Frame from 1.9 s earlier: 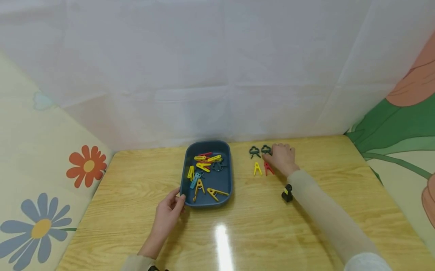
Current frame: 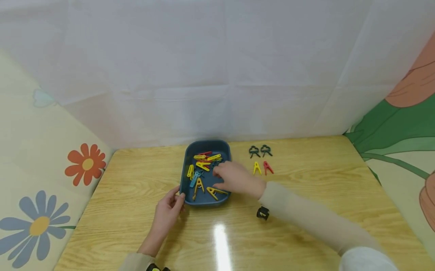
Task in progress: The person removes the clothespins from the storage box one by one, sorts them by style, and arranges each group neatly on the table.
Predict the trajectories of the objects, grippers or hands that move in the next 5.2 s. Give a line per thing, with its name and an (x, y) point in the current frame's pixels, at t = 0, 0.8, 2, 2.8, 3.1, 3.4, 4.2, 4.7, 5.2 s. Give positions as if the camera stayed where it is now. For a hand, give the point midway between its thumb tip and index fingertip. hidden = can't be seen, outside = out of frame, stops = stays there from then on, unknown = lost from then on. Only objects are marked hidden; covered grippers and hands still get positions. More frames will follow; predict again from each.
large orange-yellow clothespin: (214, 192) (212, 193) (211, 193) (210, 190) (212, 185) (223, 179) (260, 172) (261, 187) (260, 189)
right hand: (201, 181) (200, 195) (202, 190) (201, 189) (203, 186) (214, 181) (248, 176) (248, 191) (247, 194)

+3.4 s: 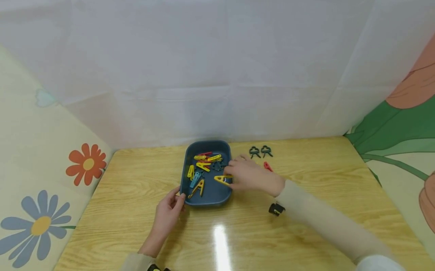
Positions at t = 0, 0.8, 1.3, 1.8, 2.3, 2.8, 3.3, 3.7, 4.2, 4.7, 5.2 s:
large orange-yellow clothespin: (223, 180) (260, 173) (261, 188) stops
right hand: (214, 181) (248, 176) (249, 191) (247, 195) (246, 193) (246, 193) (246, 192) (245, 182) (232, 168) (212, 160) (203, 163)

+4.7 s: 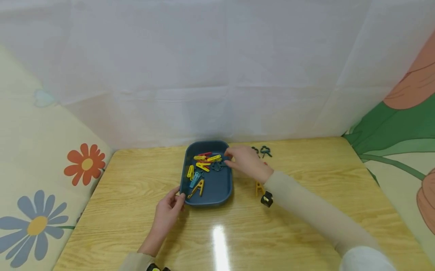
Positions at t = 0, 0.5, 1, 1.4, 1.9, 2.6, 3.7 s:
dark green clip: (217, 167) (217, 167) (217, 167) (217, 167) (216, 167) (216, 166) (223, 155)
right hand: (211, 160) (203, 164) (205, 164) (205, 162) (205, 161) (205, 163) (213, 156)

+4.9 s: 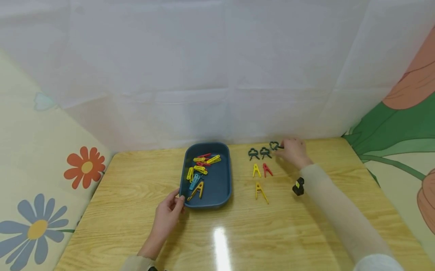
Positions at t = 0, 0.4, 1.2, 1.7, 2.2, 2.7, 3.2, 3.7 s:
right hand: (263, 150) (267, 154) (264, 152) (262, 153) (262, 151) (262, 148) (245, 145) (221, 146)

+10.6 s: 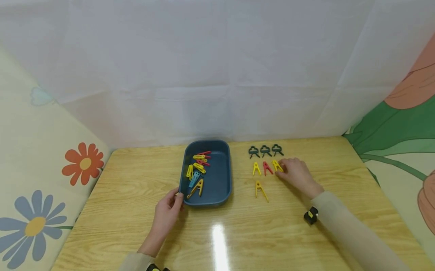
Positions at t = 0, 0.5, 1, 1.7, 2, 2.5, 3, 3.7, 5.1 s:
right hand: (263, 168) (262, 168) (263, 170) (262, 168) (262, 164) (245, 155) (221, 153) (194, 159) (193, 166)

